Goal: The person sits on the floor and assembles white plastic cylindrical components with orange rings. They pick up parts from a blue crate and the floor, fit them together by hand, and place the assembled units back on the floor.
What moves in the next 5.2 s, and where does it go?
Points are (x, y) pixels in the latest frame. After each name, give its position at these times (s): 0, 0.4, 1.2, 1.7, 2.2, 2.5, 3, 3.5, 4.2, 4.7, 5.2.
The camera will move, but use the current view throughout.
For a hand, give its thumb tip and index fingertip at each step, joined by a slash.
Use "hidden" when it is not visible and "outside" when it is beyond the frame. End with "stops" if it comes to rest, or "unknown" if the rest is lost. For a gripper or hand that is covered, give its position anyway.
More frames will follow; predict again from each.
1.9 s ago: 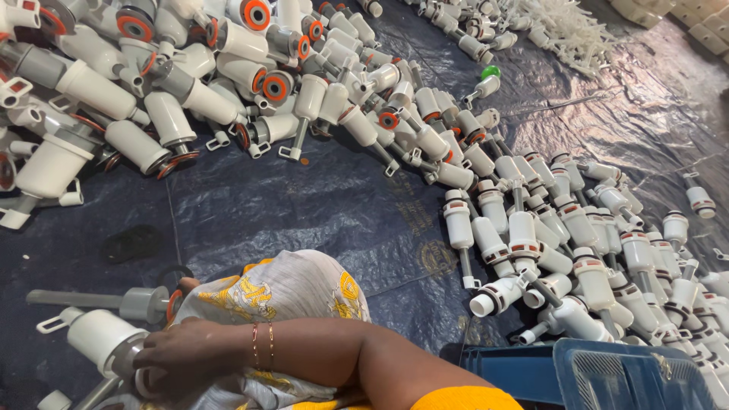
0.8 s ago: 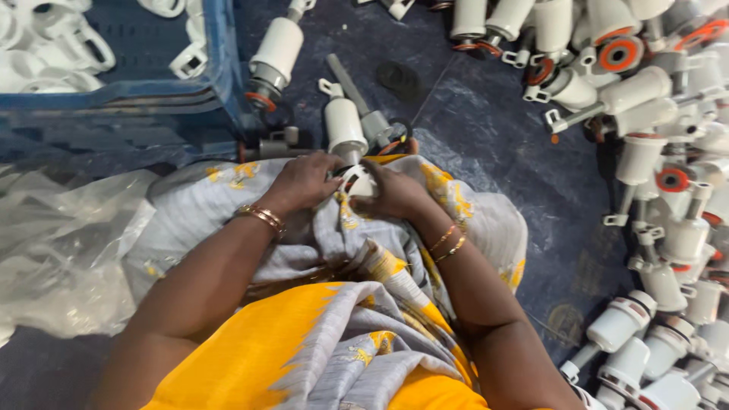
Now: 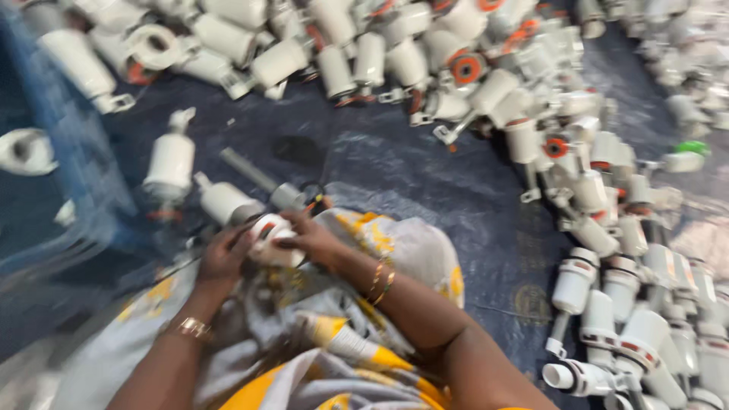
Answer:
white cylindrical valve body with grey stem: (228, 205) (227, 205) (232, 220) (233, 221) (234, 216) (233, 217) (239, 223) (240, 224) (240, 228) (244, 215) (240, 227)
white slotted outlet base: (276, 240) (263, 247) (291, 227) (277, 235) (271, 234) (273, 238) (277, 275) (282, 279) (283, 274) (283, 252) (282, 251)
left hand: (254, 229)/(254, 219) (229, 239)/(231, 232) (250, 236)/(255, 227) (266, 244)/(264, 234) (255, 236)/(253, 233) (254, 240)/(248, 237) (267, 268)/(252, 255) (287, 272)/(268, 256) (282, 267)/(267, 254) (270, 250)/(264, 236) (266, 250)/(254, 244)
right hand: (269, 241)/(267, 217) (259, 249)/(253, 216) (287, 238)/(304, 199) (275, 259)/(279, 236) (281, 247)/(296, 207) (289, 251)/(280, 232) (285, 295)/(276, 237) (297, 306)/(268, 247) (299, 297)/(282, 230) (292, 269)/(295, 212) (293, 262)/(296, 215)

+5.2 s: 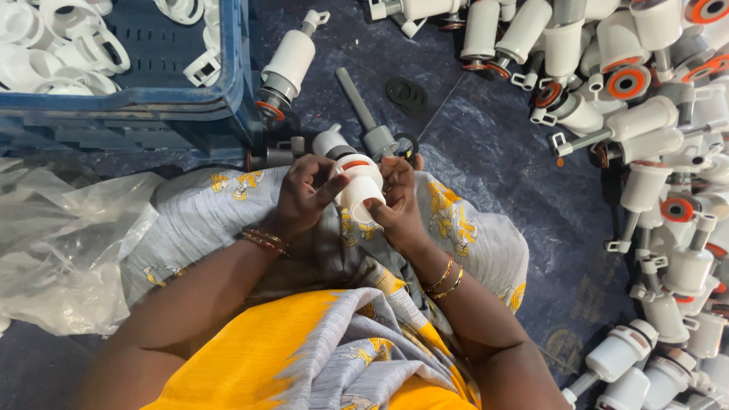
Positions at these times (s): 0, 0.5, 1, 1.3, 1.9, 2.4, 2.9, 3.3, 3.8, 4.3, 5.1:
white cylindrical valve body with grey stem: (331, 146) (327, 98) (323, 141) (332, 145) (351, 153) (347, 155) (341, 151) (355, 166) (342, 168) (334, 177) (356, 187)
white slotted outlet base: (360, 187) (347, 207) (345, 210) (351, 223) (369, 219) (362, 237) (365, 208) (295, 168) (279, 137) (273, 147) (290, 156)
left hand: (348, 179)/(336, 169) (350, 206)/(342, 173) (346, 205)/(336, 182) (360, 214)/(346, 195) (363, 220)/(357, 201) (365, 234)/(351, 213) (357, 198)/(345, 181) (279, 141)/(294, 132) (254, 119)/(252, 85) (268, 123)/(255, 108) (286, 131)/(268, 118)
right hand: (368, 202)/(386, 158) (354, 237)/(361, 175) (358, 217)/(364, 161) (362, 169)/(358, 163) (395, 156)/(384, 165) (373, 177)/(364, 181) (399, 150)/(396, 145) (349, 187)/(372, 140) (338, 196)/(362, 149) (329, 207)/(352, 152) (343, 211)/(379, 164)

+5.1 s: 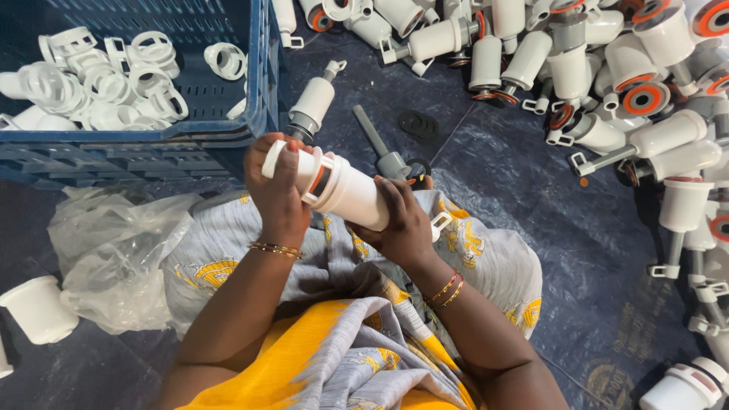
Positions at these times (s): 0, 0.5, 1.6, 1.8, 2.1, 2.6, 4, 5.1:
white cylindrical valve body with grey stem: (358, 197) (357, 195) (364, 202) (362, 203) (362, 196) (362, 211) (369, 195) (391, 157)
white slotted outlet base: (298, 170) (297, 171) (303, 177) (303, 178) (306, 172) (309, 180) (331, 150) (329, 153)
left hand: (294, 148)/(282, 140) (283, 151)/(279, 142) (299, 165)/(291, 146) (296, 161)/(289, 147) (294, 150)/(289, 143) (307, 169)/(302, 144) (338, 132)/(321, 116) (303, 140)/(324, 134)
right hand: (350, 222)/(378, 177) (349, 221)/(377, 175) (358, 238)/(370, 179) (355, 238)/(369, 179) (354, 223)/(378, 175) (358, 250)/(359, 193) (359, 236)/(370, 183) (393, 172)/(420, 140)

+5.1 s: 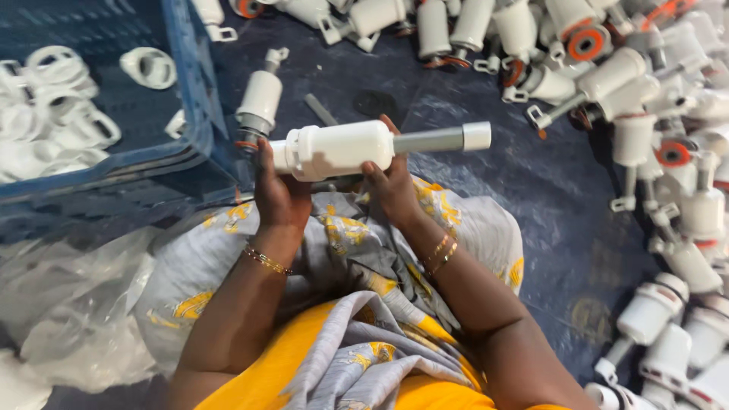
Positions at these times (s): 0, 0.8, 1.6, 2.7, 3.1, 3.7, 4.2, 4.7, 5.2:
white cylindrical valve body with grey stem: (355, 148) (442, 95) (303, 156) (230, 192) (291, 202) (397, 168) hidden hidden hidden
white slotted outlet base: (290, 155) (392, 102) (317, 220) (320, 179) (371, 198) (454, 177) hidden hidden hidden
black rubber washer: hidden hidden hidden (356, 175) (405, 198) (443, 166) hidden hidden hidden
white cylindrical valve body with orange ring: (433, 30) (433, 30) (433, 30) (433, 30) (433, 30) (433, 30) (433, 30) (431, 22) (419, 44)
left hand: (259, 147)/(281, 136) (302, 155)/(308, 150) (270, 155)/(307, 142) (236, 212)/(234, 177) (290, 212)/(305, 190) (400, 231)/(414, 223) (310, 203)/(317, 194) (300, 202)/(305, 198) (319, 211)/(322, 207)
right hand: (361, 164)/(382, 125) (442, 72)/(446, 67) (351, 100)/(367, 86) (361, 195)/(361, 193) (416, 210)/(414, 189) (440, 184)/(487, 153) outside (421, 44)/(444, 33) (395, 52)/(412, 66)

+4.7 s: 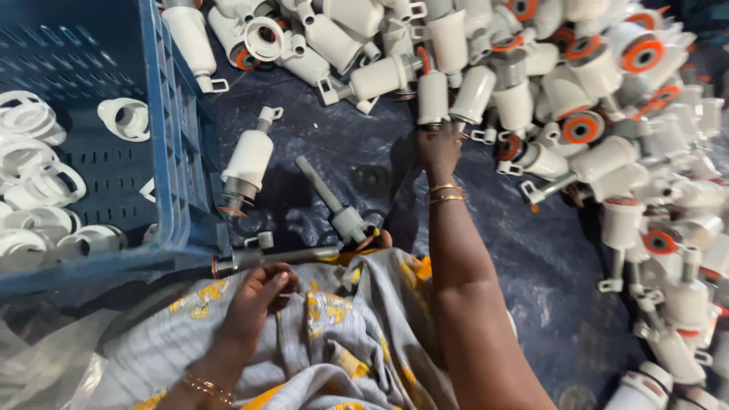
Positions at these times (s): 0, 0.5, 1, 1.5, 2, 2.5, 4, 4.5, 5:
white cylindrical valve body with orange ring: (433, 98) (419, 114) (352, 179) (354, 221) (304, 219) (308, 204) (308, 249) (315, 216) (315, 212)
white slotted outlet base: hidden hidden hidden hidden hidden hidden (284, 283) (314, 270) (314, 270)
white cylindrical valve body with orange ring: (378, 79) (378, 79) (314, 142) (303, 149) stops
white cylindrical valve body with grey collar: (448, 41) (446, 71) (431, 127) stops
left hand: (283, 276)/(288, 269) (302, 287)/(307, 279) (305, 274)/(309, 265) (295, 308)/(285, 264) (295, 256)/(279, 222) (333, 250)/(317, 206) (256, 278)/(245, 248) (299, 257)/(311, 234) (299, 257)/(305, 236)
right hand: (422, 118)/(446, 109) (395, 121)/(410, 133) (391, 182)/(336, 203) (352, 270)/(336, 248) (314, 259)/(309, 227) (324, 273)/(329, 235) (324, 264)/(310, 253) (341, 248)/(322, 239) (325, 254)/(321, 232)

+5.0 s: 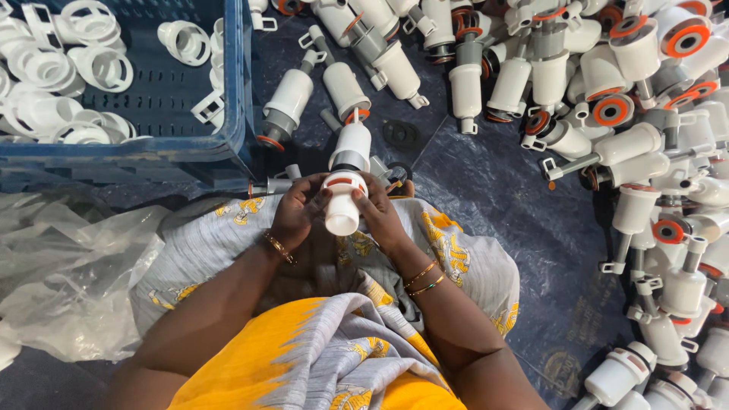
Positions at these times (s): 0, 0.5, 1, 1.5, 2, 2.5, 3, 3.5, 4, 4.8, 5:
white cylindrical valve body with orange ring: (352, 147) (343, 151) (328, 151) (337, 157) (335, 154) (338, 153) (343, 155) (346, 154) (349, 153) (341, 147) (339, 145)
white slotted outlet base: (343, 203) (340, 202) (334, 205) (337, 208) (354, 190) (347, 201) (343, 199) (349, 189) (358, 180) (350, 186) (347, 187)
left hand: (334, 185)/(338, 169) (334, 181)/(335, 177) (333, 184)/(334, 174) (335, 184)/(335, 175) (322, 167)/(327, 165) (335, 187)/(333, 173) (329, 184)/(330, 176) outside unknown
right hand: (355, 189)/(351, 172) (340, 223)/(348, 177) (337, 226)/(346, 187) (340, 224)/(348, 184) (379, 192)/(361, 180) (345, 221)/(361, 174) (342, 218)/(351, 189) (353, 204)/(357, 179) (361, 187)/(363, 175) (357, 196)/(353, 181) (353, 203)/(362, 167)

